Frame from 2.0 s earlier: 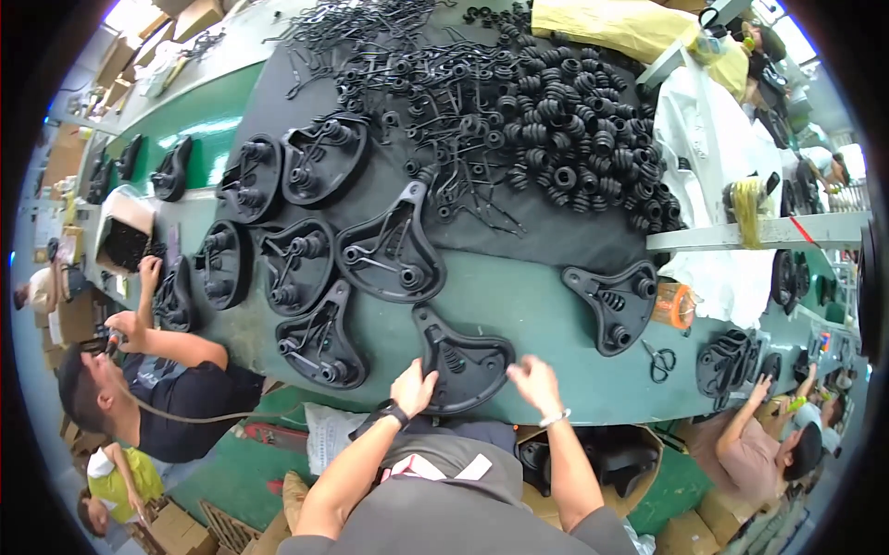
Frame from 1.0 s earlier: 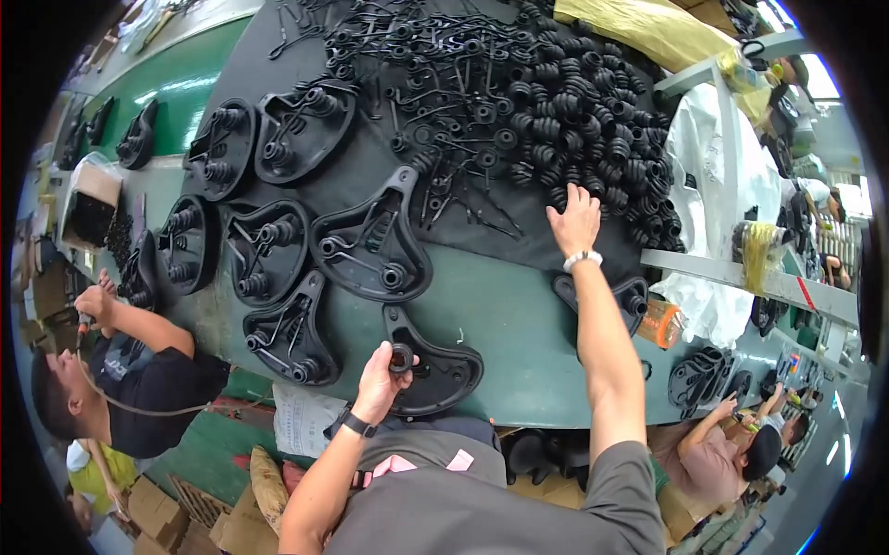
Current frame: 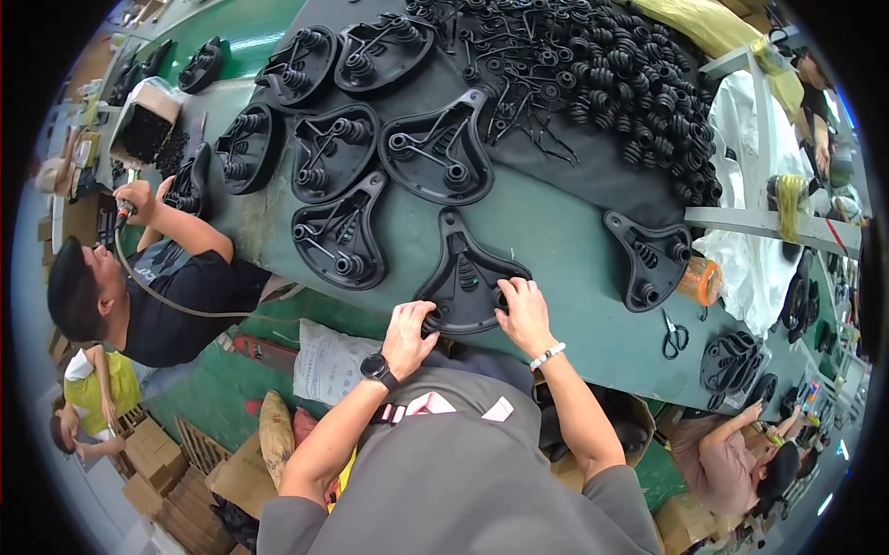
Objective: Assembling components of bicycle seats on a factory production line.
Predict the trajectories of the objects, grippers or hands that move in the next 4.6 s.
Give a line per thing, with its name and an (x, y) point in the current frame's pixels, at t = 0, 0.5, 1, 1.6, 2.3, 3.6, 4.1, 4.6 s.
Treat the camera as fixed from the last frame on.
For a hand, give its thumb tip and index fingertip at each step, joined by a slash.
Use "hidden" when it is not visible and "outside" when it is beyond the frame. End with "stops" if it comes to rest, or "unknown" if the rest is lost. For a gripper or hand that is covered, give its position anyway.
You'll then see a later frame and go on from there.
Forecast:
black bicycle saddle shell: (469, 282) (470, 276) (466, 283) (482, 281) (478, 293) (491, 293) (502, 299) (501, 293)
black ribbed spring: (429, 323) (434, 322) (438, 320) (490, 336) (490, 336) (492, 332) (466, 338) (466, 333)
black ribbed spring: (503, 297) (501, 293) (498, 271) (498, 271) (498, 271) (498, 271) (523, 269) (516, 268)
black wire saddle rail: hidden hidden hidden (623, 80) (569, 301) (486, 302) (480, 312) (474, 303)
left hand: (436, 333)/(431, 303) (452, 325)/(453, 297) (429, 298)/(418, 287) (463, 314)/(445, 313) (424, 316)/(428, 279) (473, 301)/(465, 254) (503, 275)/(495, 258) (490, 289)/(471, 232)
right hand: (501, 311)/(503, 282) (497, 306)/(507, 276) (528, 219)/(540, 217) (614, 94)/(626, 97) (556, 308)/(582, 283) (489, 339)/(524, 310) (481, 336)/(497, 323) (478, 338)/(521, 320)

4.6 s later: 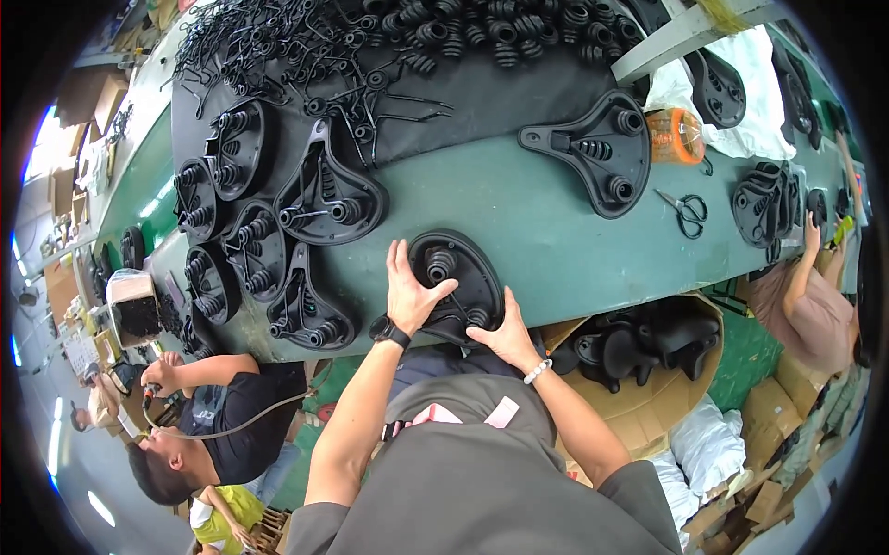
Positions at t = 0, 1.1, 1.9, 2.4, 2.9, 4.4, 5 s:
black bicycle saddle shell: (451, 287) (448, 286) (445, 287) (444, 289) (422, 321) (228, 410) (229, 347)
black ribbed spring: (476, 319) (467, 318) (481, 329) (487, 318) (507, 329) (397, 377) (301, 335)
black ribbed spring: (440, 262) (444, 261) (435, 262) (435, 263) (419, 293) (185, 456) (195, 353)
black wire saddle rail: (447, 301) (447, 302) (445, 299) (436, 298) (428, 342) (231, 439) (219, 353)
left hand: (452, 281)/(403, 241) (448, 290)/(390, 257) (456, 278)/(428, 256) (443, 322)/(405, 279) (410, 382)/(319, 348) (289, 405)/(266, 365) (218, 345)/(242, 331)
right hand: (469, 331)/(510, 286) (464, 333)/(504, 286) (456, 309)/(490, 244) (459, 305)/(487, 240) (472, 322)/(465, 251) (294, 397)/(286, 341) (228, 317)/(238, 283)

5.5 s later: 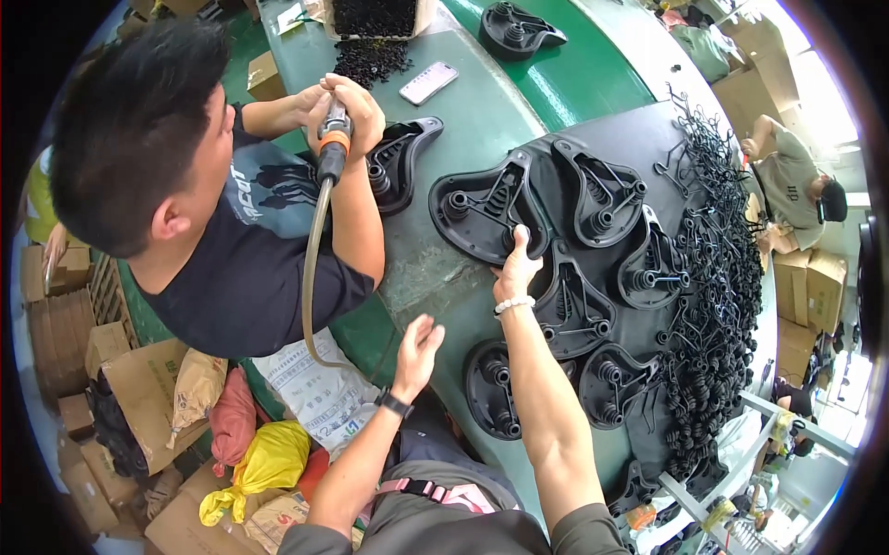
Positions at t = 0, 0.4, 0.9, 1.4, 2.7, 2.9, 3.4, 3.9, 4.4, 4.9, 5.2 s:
black bicycle saddle shell: (489, 211) (464, 209) stops
black bicycle saddle shell: (633, 488) (633, 488) (633, 488) (609, 475) (546, 468) (546, 464) (543, 463) (556, 463) (564, 479) stops
black wire saddle rail: (493, 203) (464, 204) stops
black wire saddle rail: hidden hidden hidden hidden (645, 396) (600, 462) (582, 477) (538, 458) (544, 471) (532, 465) (534, 470)
left hand: (440, 328)/(427, 314) (423, 339)/(418, 324) (484, 378)/(484, 367) (549, 475)/(550, 464) (513, 444)/(524, 435) (507, 438)/(521, 430) (489, 441)/(518, 422) (490, 442)/(517, 423) (547, 470)/(567, 439) (558, 453)/(565, 437) (562, 453)/(578, 434)
right hand: (518, 227)/(531, 246) (487, 231)/(500, 268) (604, 451)/(603, 452) (599, 496)/(596, 496) (645, 404)/(648, 397) (591, 475)/(591, 469) (574, 478)/(591, 474) (530, 461)/(536, 454) (528, 497)/(552, 486) (517, 485)/(523, 473) (522, 486)/(542, 475)

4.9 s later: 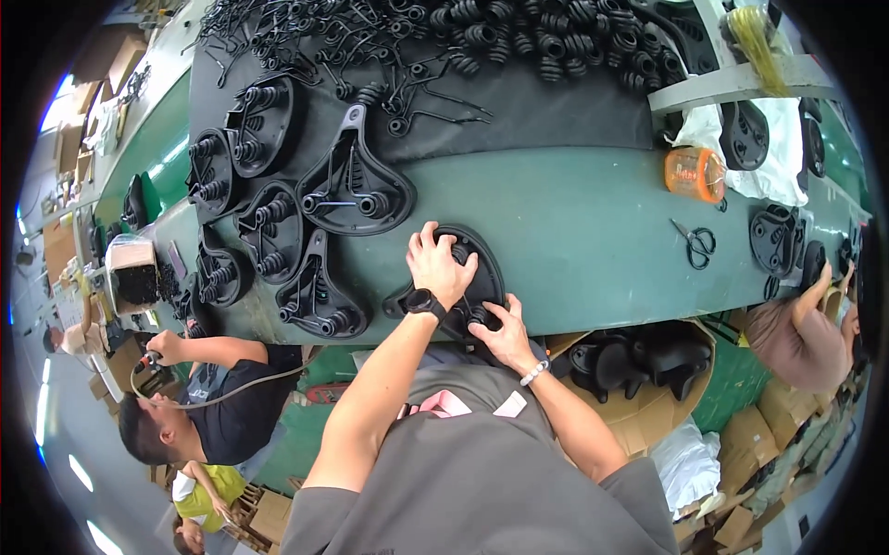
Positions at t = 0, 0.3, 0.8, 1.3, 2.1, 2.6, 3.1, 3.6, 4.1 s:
black bicycle saddle shell: (458, 282) (458, 284) (444, 292) (450, 297) (283, 364) (252, 334) (253, 335) (270, 312) (263, 311)
black wire saddle rail: (460, 297) (460, 302) (451, 301) (451, 304) (293, 374) (254, 335) (252, 335) (256, 323) (260, 311)
left hand: (470, 258)/(451, 240) (467, 254)/(443, 227) (460, 255)/(421, 230) (442, 304)/(447, 292) (312, 371)/(294, 339) (252, 349)/(267, 331) (284, 358)/(290, 351) (305, 331)/(310, 332) (292, 331)/(304, 331)
right hand: (471, 328)/(486, 303) (469, 326)/(509, 283) (459, 298)/(500, 243) (479, 310)/(513, 260) (337, 356)/(365, 275) (276, 312)/(300, 276) (264, 327)/(303, 295) (280, 310)/(316, 283) (275, 307)/(315, 281)

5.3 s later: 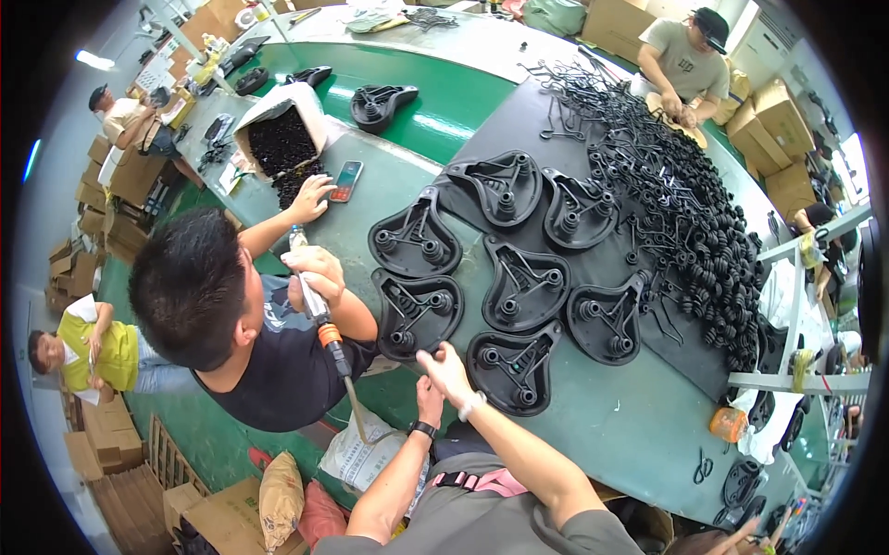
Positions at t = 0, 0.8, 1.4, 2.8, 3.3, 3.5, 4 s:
black bicycle saddle shell: hidden hidden hidden (623, 546) (669, 457) (649, 430) (649, 430)
black bicycle saddle shell: hidden hidden hidden outside (647, 487) (651, 487) (609, 479)
left hand: (439, 374)/(433, 369) (492, 426)/(487, 416) (545, 485)/(553, 477) (631, 503)/(650, 490) (638, 465)/(622, 455) (625, 444)/(616, 455) (606, 470)/(596, 474)
right hand: (418, 353)/(442, 343) (559, 448)/(565, 456) (559, 528)/(557, 534) outside (646, 505)/(666, 492) (623, 471)/(638, 461) (634, 486)/(645, 480)

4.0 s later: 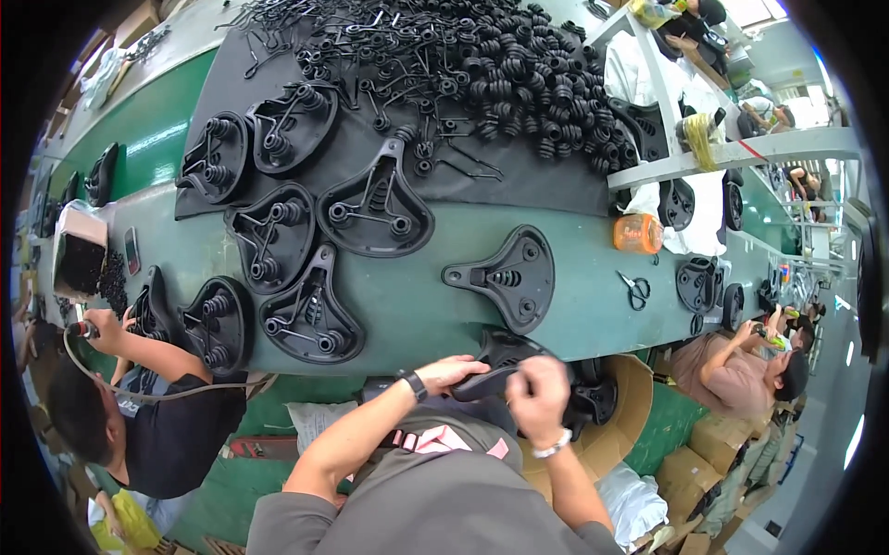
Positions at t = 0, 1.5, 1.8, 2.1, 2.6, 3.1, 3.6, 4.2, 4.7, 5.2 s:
black bicycle saddle shell: (508, 277) (508, 277) (508, 277) (508, 277) (519, 279) (521, 284) (528, 282) (539, 275) stops
black bicycle saddle shell: (500, 368) (457, 325) (457, 325) (457, 325) (457, 325) (457, 325) (457, 325) (457, 325) (443, 327) (444, 327)
black ribbed spring: hidden hidden (484, 144) (550, 205) (560, 302) hidden hidden (561, 300) stops
black ribbed spring: hidden hidden (555, 151) (597, 264) (562, 248) stops
black ribbed spring: hidden hidden hidden hidden hidden hidden (594, 171) (502, 278) (472, 304) (476, 302)
black ribbed spring: hidden hidden hidden hidden hidden hidden (594, 180) (519, 312) (467, 358) (469, 359)
left hand: (485, 362)/(486, 366) (483, 133)/(464, 129) (488, 157)/(477, 146) (548, 226)/(539, 187) (558, 319)/(560, 294) (548, 324)/(558, 301) (553, 325)/(566, 296) (529, 328)/(514, 294) (477, 369)/(465, 346) (472, 374)/(468, 349)
right hand: (514, 377)/(522, 366) (493, 129)/(500, 106) (545, 166)/(558, 150) (590, 274)/(595, 263) (552, 264)/(558, 241) (584, 196)/(604, 183) (586, 175)/(594, 167) (530, 267)/(512, 276) (474, 321)/(476, 305) (470, 309)/(477, 276)

